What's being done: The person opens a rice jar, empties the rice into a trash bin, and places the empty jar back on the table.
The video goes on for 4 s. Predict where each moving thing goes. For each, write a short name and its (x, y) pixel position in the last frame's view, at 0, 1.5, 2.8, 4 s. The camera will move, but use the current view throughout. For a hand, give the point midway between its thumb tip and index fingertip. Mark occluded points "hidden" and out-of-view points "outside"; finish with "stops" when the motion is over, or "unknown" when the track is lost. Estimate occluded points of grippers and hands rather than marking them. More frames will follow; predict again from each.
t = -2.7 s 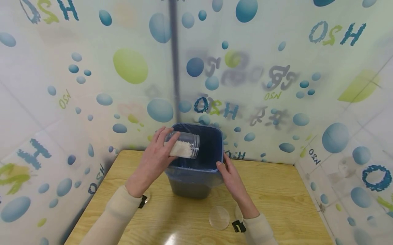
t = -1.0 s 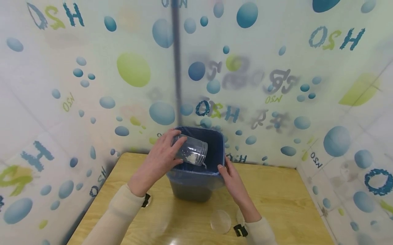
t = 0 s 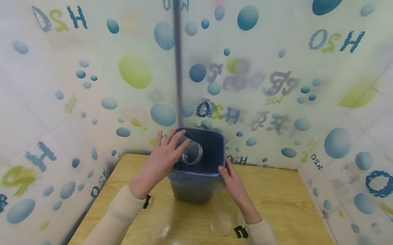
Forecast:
clear plastic rice jar: (187, 149) (166, 153) (148, 192) (164, 211)
left hand: (180, 151) (163, 154) (154, 190) (161, 209)

